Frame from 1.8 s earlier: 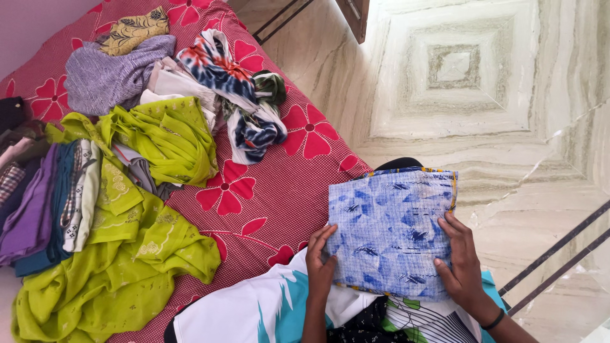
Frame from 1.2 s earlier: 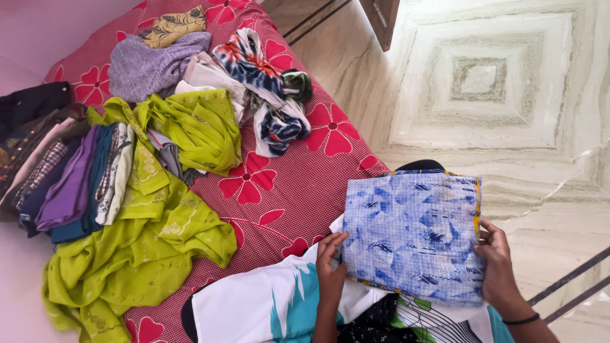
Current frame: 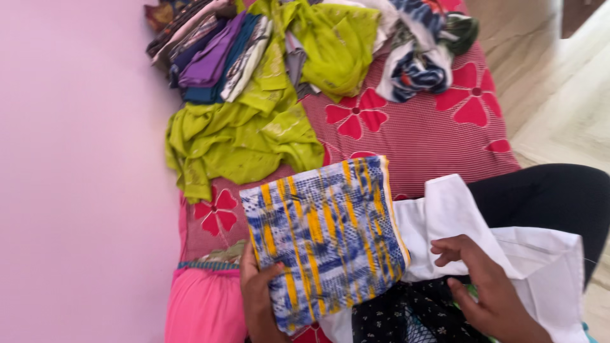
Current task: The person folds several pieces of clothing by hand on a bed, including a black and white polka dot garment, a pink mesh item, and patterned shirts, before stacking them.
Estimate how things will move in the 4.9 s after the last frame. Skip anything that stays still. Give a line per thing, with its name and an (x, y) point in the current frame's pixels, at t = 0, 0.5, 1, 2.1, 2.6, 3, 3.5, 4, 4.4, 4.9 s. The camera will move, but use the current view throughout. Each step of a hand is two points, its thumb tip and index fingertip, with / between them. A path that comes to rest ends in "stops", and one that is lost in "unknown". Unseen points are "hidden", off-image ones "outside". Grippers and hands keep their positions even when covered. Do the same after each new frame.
blue and yellow patterned folded cloth: (326, 240) (315, 231) (314, 230) (320, 230) (316, 231) (318, 230) (319, 231) (318, 230) (317, 230) (320, 236)
left hand: (281, 263)/(265, 224) (290, 261)/(274, 231) (294, 257)/(272, 235) (282, 227)/(267, 198) (282, 228)/(268, 199) (283, 227)/(269, 198) (283, 227)/(270, 198) (282, 227)/(269, 198) (281, 227)/(269, 200) (261, 222)/(245, 201)
right hand: (451, 282)/(437, 244) (324, 256)/(313, 222) (307, 258)/(300, 220) (286, 241)/(268, 205) (307, 212)/(303, 182) (311, 210)/(309, 182) (314, 210)/(311, 183) (314, 210)/(310, 183) (317, 209)/(315, 183) (348, 201)/(353, 198)

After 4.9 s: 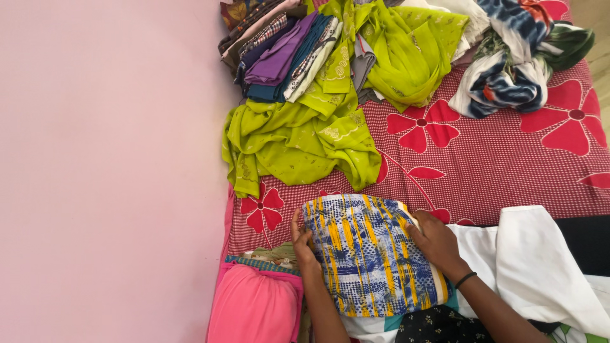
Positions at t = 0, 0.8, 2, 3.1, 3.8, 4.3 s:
blue and yellow patterned folded cloth: (372, 255) (358, 236) (365, 254) (363, 255) (367, 254) (373, 254)
left hand: (312, 231)/(297, 207) (285, 242)/(255, 210) (357, 280)/(325, 252) (358, 280)/(326, 251) (346, 266)/(316, 228) (336, 241)/(316, 214)
right hand: (407, 222)/(413, 219) (426, 189)/(421, 181) (366, 274)/(352, 244) (402, 249)/(400, 214) (382, 253)/(370, 213) (342, 247)/(331, 211)

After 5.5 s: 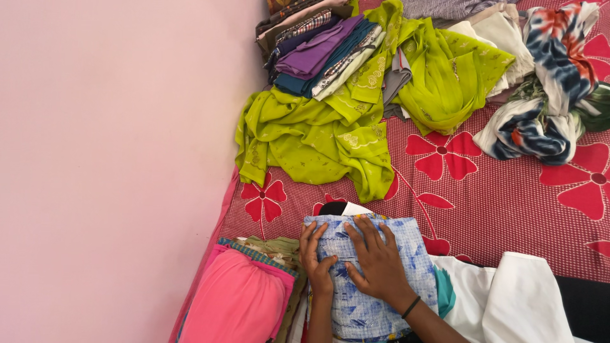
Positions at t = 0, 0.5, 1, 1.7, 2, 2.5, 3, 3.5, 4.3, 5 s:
left hand: (335, 259)/(326, 225) (337, 258)/(329, 225) (335, 260)/(326, 227) (341, 292)/(327, 257) (342, 301)/(322, 263) (342, 302)/(324, 261) (339, 279)/(326, 238) (333, 256)/(325, 221) (332, 258)/(326, 224) (330, 254)/(309, 213)
right hand: (345, 262)/(349, 224) (347, 262)/(350, 224) (350, 262)/(350, 228) (342, 303)/(334, 264) (362, 309)/(352, 275) (411, 282)/(428, 246) (337, 287)/(330, 247) (349, 263)/(350, 224) (353, 264)/(356, 226) (383, 250)/(383, 218)

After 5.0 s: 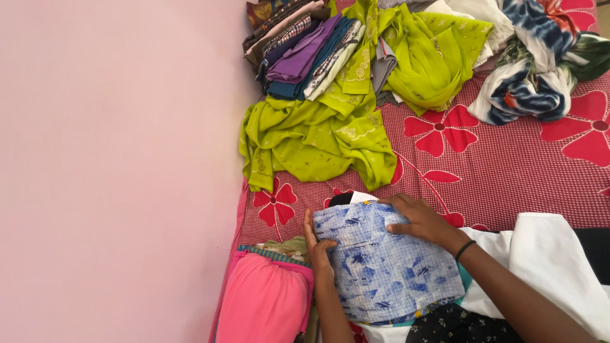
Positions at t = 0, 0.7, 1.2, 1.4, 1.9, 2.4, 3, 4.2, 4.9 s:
blue and yellow patterned folded cloth: (386, 262) (371, 192) (368, 232) (367, 243) (376, 240) (376, 238) (368, 238) (384, 242) (380, 242)
left hand: (333, 242)/(307, 208) (310, 173)/(288, 148) (311, 270)/(314, 263) (303, 297)/(311, 279) (352, 255)/(333, 228) (354, 258)/(336, 232) (352, 262)/(336, 233) (346, 228)/(332, 196) (343, 229)/(333, 199)
right hand: (383, 229)/(378, 200) (388, 163)/(400, 142) (423, 273)/(422, 255) (421, 298)/(420, 281) (353, 260)/(339, 225) (371, 258)/(369, 222) (396, 249)/(397, 213) (348, 231)/(339, 197) (352, 229)/(356, 193)

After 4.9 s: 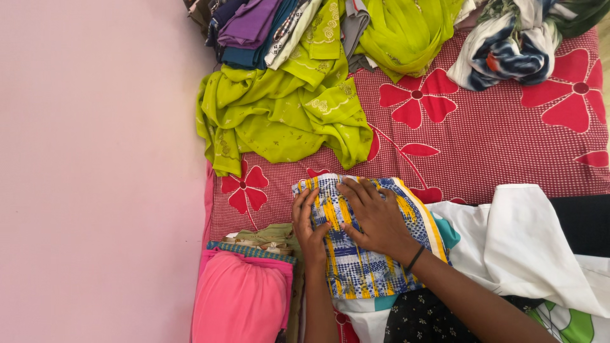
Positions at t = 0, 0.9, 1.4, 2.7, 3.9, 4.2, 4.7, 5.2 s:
blue and yellow patterned folded cloth: (372, 236) (369, 241) (367, 239) (371, 238) (367, 225) (359, 228) (361, 230) (358, 235)
left hand: (330, 224)/(317, 191) (331, 227)/(318, 194) (329, 253)/(315, 217) (331, 217)/(316, 185) (336, 258)/(316, 224) (336, 259)/(315, 223) (304, 225)/(283, 193) (298, 223)/(264, 180)
right hand: (340, 226)/(341, 185) (383, 214)/(382, 191) (335, 260)/(324, 219) (335, 230)/(325, 192) (355, 279)/(339, 245) (397, 245)/(398, 206) (409, 224)/(410, 196) (416, 188)/(417, 158)

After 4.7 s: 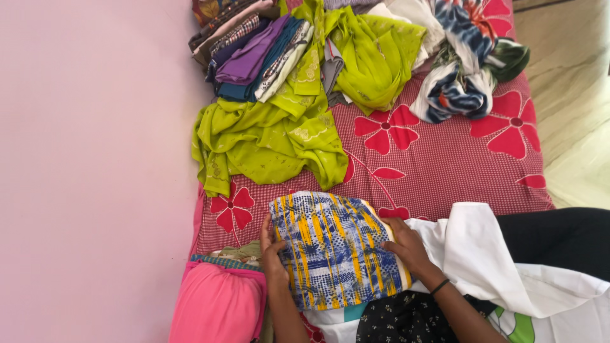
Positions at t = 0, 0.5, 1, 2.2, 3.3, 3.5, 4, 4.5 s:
blue and yellow patterned folded cloth: (338, 250) (335, 252) (338, 258) (341, 262) (373, 254) (389, 249) (342, 294) (354, 302)
left hand: (286, 244)/(268, 214) (280, 237)/(251, 197) (280, 319)/(287, 293) (298, 299)/(262, 260) (358, 297)/(333, 224) (351, 255)/(324, 199) (296, 257)/(298, 255) (309, 335)/(323, 303)
right hand: (382, 244)/(382, 220) (386, 210)/(386, 185) (437, 261)/(422, 261) (400, 251)/(401, 233) (363, 277)/(367, 229) (381, 236)/(373, 220) outside outside

